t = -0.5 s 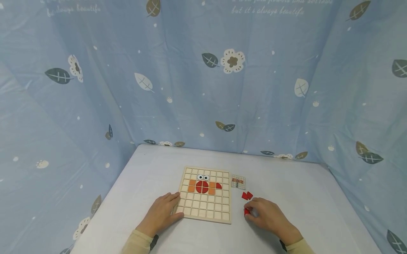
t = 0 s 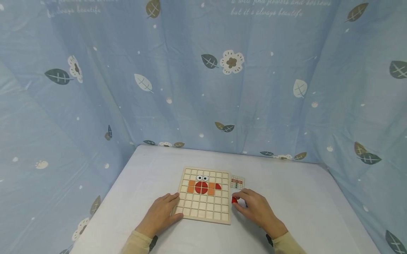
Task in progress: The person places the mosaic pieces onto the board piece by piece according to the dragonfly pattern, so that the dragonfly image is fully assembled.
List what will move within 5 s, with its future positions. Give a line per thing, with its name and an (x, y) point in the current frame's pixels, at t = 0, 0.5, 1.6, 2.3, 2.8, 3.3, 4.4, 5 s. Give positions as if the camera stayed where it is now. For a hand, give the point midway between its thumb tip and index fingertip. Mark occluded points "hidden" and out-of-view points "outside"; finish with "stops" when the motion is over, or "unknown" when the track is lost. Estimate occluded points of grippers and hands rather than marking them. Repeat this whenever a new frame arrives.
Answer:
red quarter-circle mosaic piece: (235, 200) (228, 194) (218, 191) stops
right hand: (232, 204) (226, 197) (214, 194) (214, 195) (215, 195) (216, 193) (249, 197) (247, 199)

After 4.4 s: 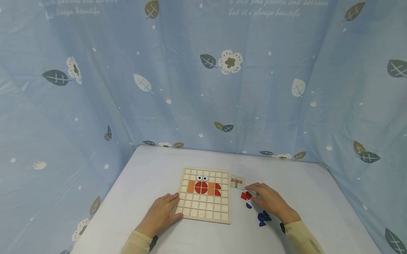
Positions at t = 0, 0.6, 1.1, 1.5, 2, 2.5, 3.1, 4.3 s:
red quarter-circle mosaic piece: (249, 195) (248, 195) (250, 197) (251, 198) (249, 195) (235, 189) (210, 185) (185, 180)
right hand: (248, 196) (247, 198) (251, 202) (250, 203) (248, 200) (234, 193) (210, 188) (182, 183)

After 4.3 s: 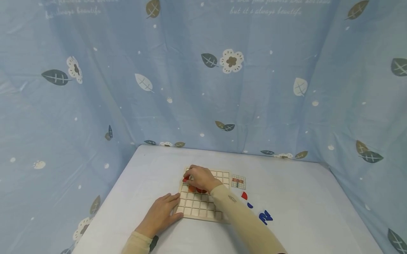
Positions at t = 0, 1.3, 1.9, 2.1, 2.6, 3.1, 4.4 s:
right hand: (183, 182) (183, 185) (185, 178) (190, 175) (214, 174) (240, 183) (242, 198)

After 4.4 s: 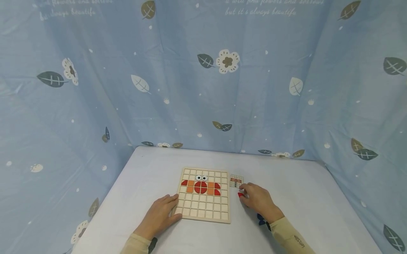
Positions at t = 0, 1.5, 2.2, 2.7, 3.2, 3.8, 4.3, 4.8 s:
red quarter-circle mosaic piece: (241, 195) (237, 193) (212, 186) (193, 187) (185, 188) stops
right hand: (240, 197) (236, 197) (211, 189) (191, 189) (182, 190) stops

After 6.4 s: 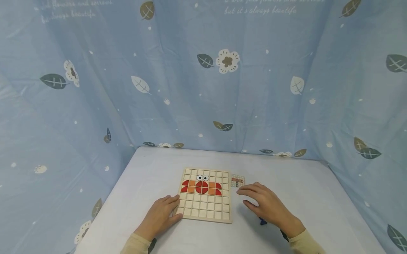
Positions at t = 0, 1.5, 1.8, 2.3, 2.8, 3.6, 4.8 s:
blue semicircle mosaic piece: hidden (250, 205) (250, 206) (250, 205) (239, 194) (209, 189) (199, 196)
right hand: (240, 201) (250, 209) (251, 210) (250, 209) (238, 197) (208, 193) (196, 200)

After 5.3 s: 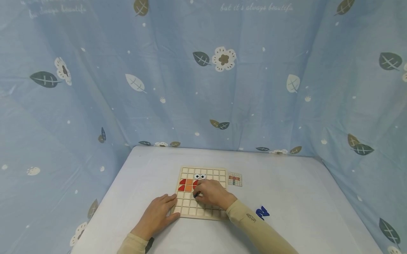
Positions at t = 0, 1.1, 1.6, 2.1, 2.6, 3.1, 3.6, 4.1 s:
right hand: (193, 199) (213, 195) (244, 200) (264, 214) (267, 220) (267, 221) (265, 221) (266, 225)

